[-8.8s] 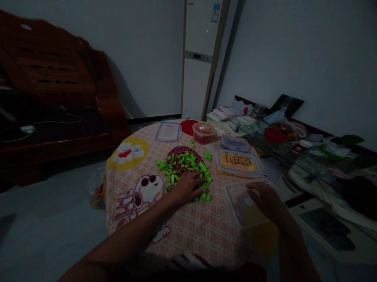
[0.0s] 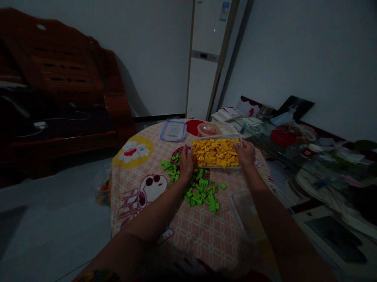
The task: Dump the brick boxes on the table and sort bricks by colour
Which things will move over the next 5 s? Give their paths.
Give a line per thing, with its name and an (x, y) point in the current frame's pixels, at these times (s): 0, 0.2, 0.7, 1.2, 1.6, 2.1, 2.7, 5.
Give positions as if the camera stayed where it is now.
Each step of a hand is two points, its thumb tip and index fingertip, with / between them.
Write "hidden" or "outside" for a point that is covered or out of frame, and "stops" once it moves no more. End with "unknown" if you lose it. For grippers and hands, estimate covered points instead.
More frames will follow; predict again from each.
clear rectangular box of yellow bricks: (216, 153) (218, 152) (220, 151) (221, 146) (223, 147) (238, 144) (257, 167) (260, 178)
pile of yellow bricks: (216, 153) (217, 152) (216, 157) (211, 164) (210, 171) (212, 176) (208, 172) (207, 174)
left hand: (189, 150)/(187, 144) (192, 150)/(189, 144) (193, 151)/(191, 145) (194, 151)/(192, 146) (194, 151)/(193, 147) (210, 165)/(209, 159) (194, 172)/(195, 171) (211, 162)/(213, 157)
right hand: (234, 142)/(234, 140) (235, 142)/(237, 139) (236, 146)/(240, 140) (232, 149)/(237, 139) (232, 152)/(237, 139) (255, 147)/(264, 137) (274, 162)/(275, 165) (241, 150)/(246, 150)

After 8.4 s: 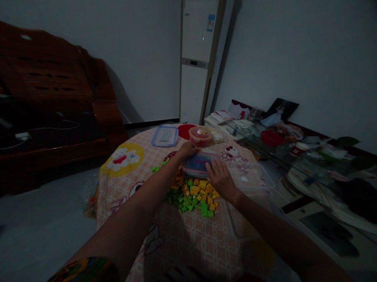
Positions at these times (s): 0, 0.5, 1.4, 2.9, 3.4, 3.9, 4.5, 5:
small clear box of blue bricks: (199, 168) (199, 168) (201, 169) (189, 164) (193, 164) (192, 163) (217, 143) (239, 136)
pink-rimmed rectangular lid: (200, 162) (200, 161) (201, 164) (159, 151) hidden hidden (158, 150) (159, 150)
left hand: (199, 149)/(195, 154) (199, 149)/(195, 154) (190, 159)/(182, 158) (144, 155)/(139, 158) unknown
right hand: (208, 176)/(205, 164) (210, 175)/(204, 166) (220, 161)/(216, 160) (192, 162)/(195, 165) (201, 154)/(204, 158) (204, 153)/(198, 158) (230, 136)/(230, 143) (240, 144)/(239, 144)

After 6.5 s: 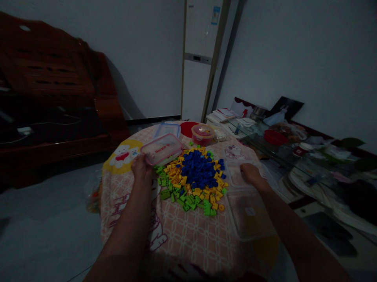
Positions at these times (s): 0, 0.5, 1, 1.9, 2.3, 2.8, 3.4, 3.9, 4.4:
pink-rimmed rectangular lid: (162, 149) (161, 148) (157, 127) (167, 135) stops
pile of green bricks: (183, 197) (183, 197) (183, 197) (183, 197) (183, 197) (188, 200) (189, 201) (189, 201) (191, 205)
pile of yellow bricks: (194, 188) (194, 188) (194, 188) (193, 188) (194, 191) (194, 188) (192, 185) (192, 183) (193, 174)
left hand: (147, 152)/(142, 156) (144, 151)/(141, 154) (150, 126)/(144, 123) (188, 157)/(192, 158) (182, 167)/(182, 167) (191, 179)/(193, 171) (187, 159)/(189, 155) (187, 169)/(192, 167) (179, 181)/(181, 183)
right hand: (243, 171)/(240, 171) (215, 172)/(209, 169) (226, 181)/(220, 181) (188, 175)/(185, 162) (199, 183)/(191, 180) (198, 192)/(193, 185) (203, 163)/(198, 158) (195, 173)/(192, 166) (191, 195)/(188, 193)

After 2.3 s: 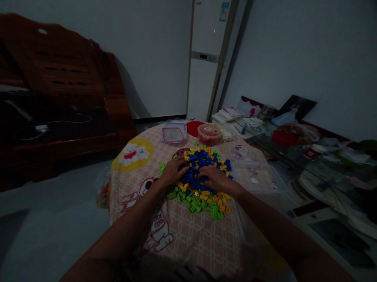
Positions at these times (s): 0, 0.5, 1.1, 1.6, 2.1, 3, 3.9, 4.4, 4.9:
pile of green bricks: (193, 201) (196, 201) (195, 202) (196, 201) (198, 206) (200, 182) (203, 189) stops
pile of yellow bricks: (201, 192) (200, 188) (199, 186) (198, 184) (199, 174) (203, 170) (200, 178) stops
left hand: (188, 167)/(188, 167) (197, 179)/(199, 171) (193, 159)/(195, 155) (193, 169)/(198, 166) (185, 181)/(187, 183) (176, 163)/(175, 154) (190, 153)/(190, 156) (187, 151)/(188, 155) (187, 151)/(187, 155)
right hand: (204, 184)/(197, 180) (204, 192)/(199, 185) (209, 163)/(204, 158) (201, 173)/(198, 166) (198, 195)/(194, 194) (192, 199)/(184, 192) (213, 143)/(211, 139) (206, 136)/(202, 140) (210, 133)/(207, 139)

